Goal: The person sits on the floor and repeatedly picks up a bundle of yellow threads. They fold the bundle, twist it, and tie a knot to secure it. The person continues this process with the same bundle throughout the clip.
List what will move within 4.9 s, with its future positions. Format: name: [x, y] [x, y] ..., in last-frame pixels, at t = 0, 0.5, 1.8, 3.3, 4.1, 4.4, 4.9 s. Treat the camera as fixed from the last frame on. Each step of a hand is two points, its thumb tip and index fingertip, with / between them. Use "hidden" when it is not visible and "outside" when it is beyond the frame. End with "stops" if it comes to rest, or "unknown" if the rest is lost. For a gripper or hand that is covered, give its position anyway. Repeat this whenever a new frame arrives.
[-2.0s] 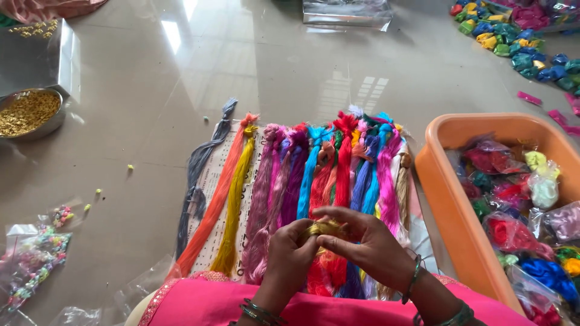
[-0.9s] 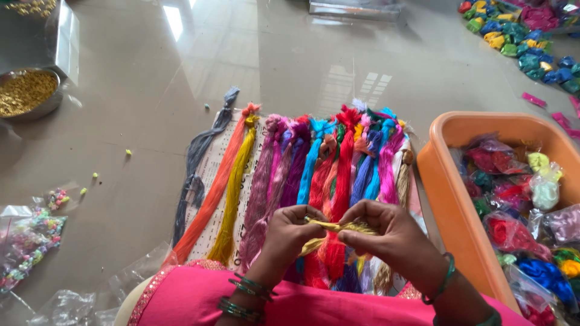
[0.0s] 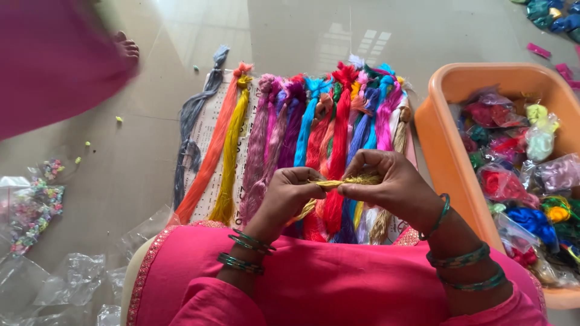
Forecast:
golden yellow thread bundle: [332, 184] [354, 177] [410, 184] [421, 193] [516, 264] [441, 272] [387, 203]
left hand: [322, 188]/[327, 184] [329, 215]/[326, 171] [329, 218]/[316, 202] [343, 207]/[338, 210] [310, 211]/[304, 186] [385, 247]/[381, 196] [342, 215]/[336, 215]
right hand: [343, 189]/[349, 185] [374, 172]/[363, 161] [572, 174]/[554, 155] [577, 162]/[565, 146] [540, 225]/[510, 201] [481, 257]/[441, 239] [514, 225]/[480, 210]

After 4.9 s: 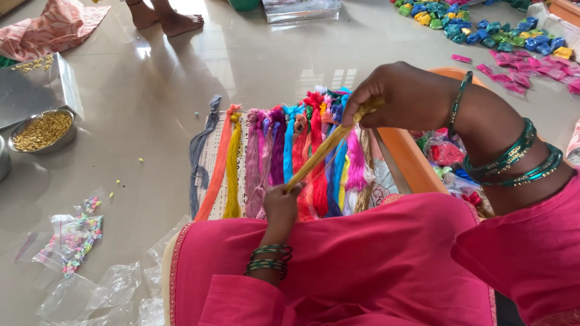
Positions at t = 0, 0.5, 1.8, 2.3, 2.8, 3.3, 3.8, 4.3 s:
golden yellow thread bundle: [319, 155] [345, 155] [344, 161] [317, 153] [316, 164] [317, 140] [326, 145] [330, 158]
left hand: [302, 183]/[300, 187] [286, 186]/[271, 169] [295, 199]/[276, 172] [333, 173]/[317, 128] [289, 209]/[280, 194] [326, 160]/[316, 132] [283, 189]/[289, 182] [269, 181]/[269, 176]
right hand: [360, 129]/[343, 125] [369, 114]/[354, 107] [355, 126]/[353, 117] [312, 165]/[307, 155] [334, 130]/[332, 121] [308, 151]/[306, 142] [362, 108]/[362, 102] [373, 133]/[369, 131]

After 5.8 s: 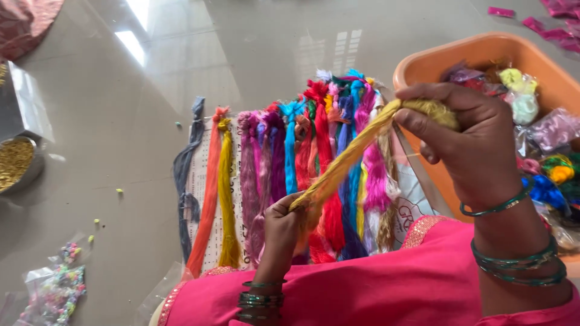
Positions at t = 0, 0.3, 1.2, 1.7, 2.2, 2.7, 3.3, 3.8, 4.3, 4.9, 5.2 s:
golden yellow thread bundle: [352, 154] [329, 171] [338, 153] [305, 175] [306, 181] [326, 182] [336, 155] [313, 178] [329, 165] [307, 174] [309, 177]
left hand: [304, 201]/[312, 196] [285, 207]/[281, 193] [275, 215]/[276, 207] [289, 211]/[272, 183] [284, 207]/[294, 190] [288, 223]/[267, 194] [285, 201]/[291, 191] [305, 197]/[279, 166] [283, 213]/[279, 198] [283, 200]/[289, 190] [277, 217]/[275, 206]
right hand: [402, 119]/[398, 100] [352, 142]/[346, 123] [369, 115]/[374, 100] [328, 164]/[322, 145] [322, 187]/[311, 170] [351, 142]/[349, 127] [359, 126]/[361, 108] [312, 169]/[306, 151] [352, 144]/[348, 128] [321, 169]/[315, 159] [327, 157]/[320, 153]

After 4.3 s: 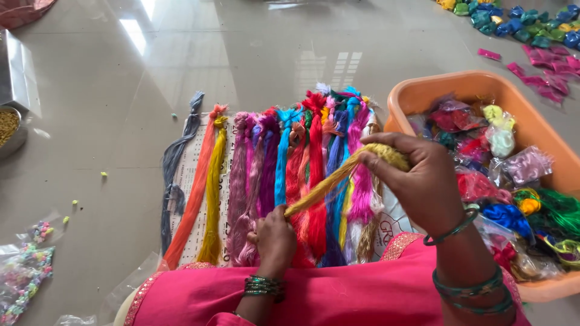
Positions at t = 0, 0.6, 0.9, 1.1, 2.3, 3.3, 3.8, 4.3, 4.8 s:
golden yellow thread bundle: [337, 177] [316, 183] [316, 187] [320, 197] [304, 203] [315, 200] [319, 201] [309, 220] [336, 190]
left hand: [285, 221]/[282, 206] [289, 207]/[294, 197] [278, 224]/[277, 213] [298, 227]/[273, 184] [291, 201]/[298, 209] [253, 191]/[260, 185] [236, 187]/[242, 177] [266, 185]/[280, 173] [304, 235]/[313, 240]
right hand: [366, 158]/[362, 143] [335, 178]/[329, 169] [341, 168]/[332, 164] [337, 168]/[321, 170] [302, 211]/[292, 197] [333, 194]/[323, 182] [345, 198]/[330, 185] [342, 214]/[325, 201] [380, 158]/[374, 148]

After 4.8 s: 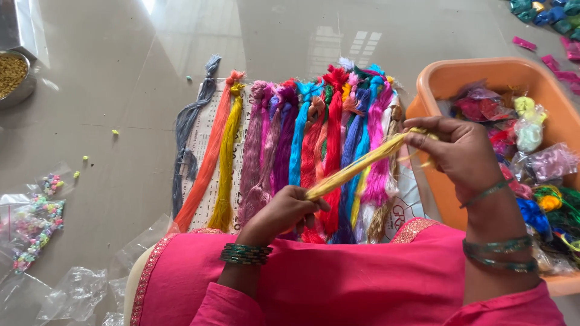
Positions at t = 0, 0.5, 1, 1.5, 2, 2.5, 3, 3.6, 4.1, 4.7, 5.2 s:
golden yellow thread bundle: [359, 165] [357, 166] [352, 176] [358, 169] [365, 163] [394, 144] [424, 138] [400, 153] [369, 157] [389, 148] [345, 179]
left hand: [319, 207]/[327, 212] [297, 197]/[303, 200] [282, 194]/[278, 183] [318, 188]/[315, 167] [328, 182]/[322, 179] [302, 169]/[309, 167] [292, 182]/[295, 187] [286, 163]/[289, 150] [323, 171]/[333, 159] [315, 187]/[319, 185] [349, 200]/[332, 141]
right hand: [412, 137]/[406, 126] [414, 141]/[412, 134] [402, 148]/[398, 142] [397, 151]/[386, 138] [403, 155]/[392, 136] [460, 136]/[464, 109] [535, 102]/[553, 78] [449, 130]/[456, 101] [405, 160]/[401, 130] [455, 120]/[466, 91] [353, 186]/[348, 166]

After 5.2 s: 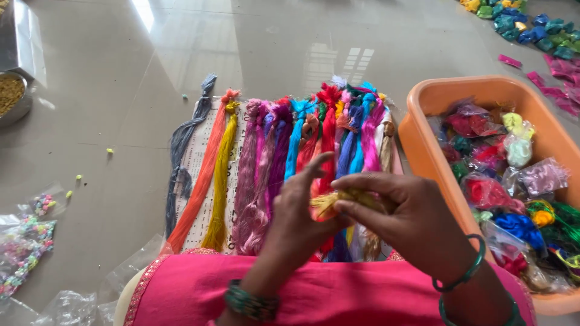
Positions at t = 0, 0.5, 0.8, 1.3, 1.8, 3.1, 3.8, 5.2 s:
golden yellow thread bundle: [337, 199] [360, 178] [351, 193] [333, 199] [327, 199] [318, 177] [326, 201] [320, 188]
left hand: [342, 218]/[325, 160] [280, 203]/[283, 202] [317, 224]/[297, 174] [328, 198]/[336, 206] [321, 194]/[329, 198] [243, 185]/[245, 180] [297, 201]/[280, 155] [314, 192]/[321, 190]
right hand: [345, 206]/[340, 186] [419, 161]/[418, 145] [377, 180]/[372, 165] [352, 208]/[340, 191] [338, 225]/[326, 173] [383, 168]/[377, 151] [356, 196]/[343, 181] [380, 169]/[373, 158]

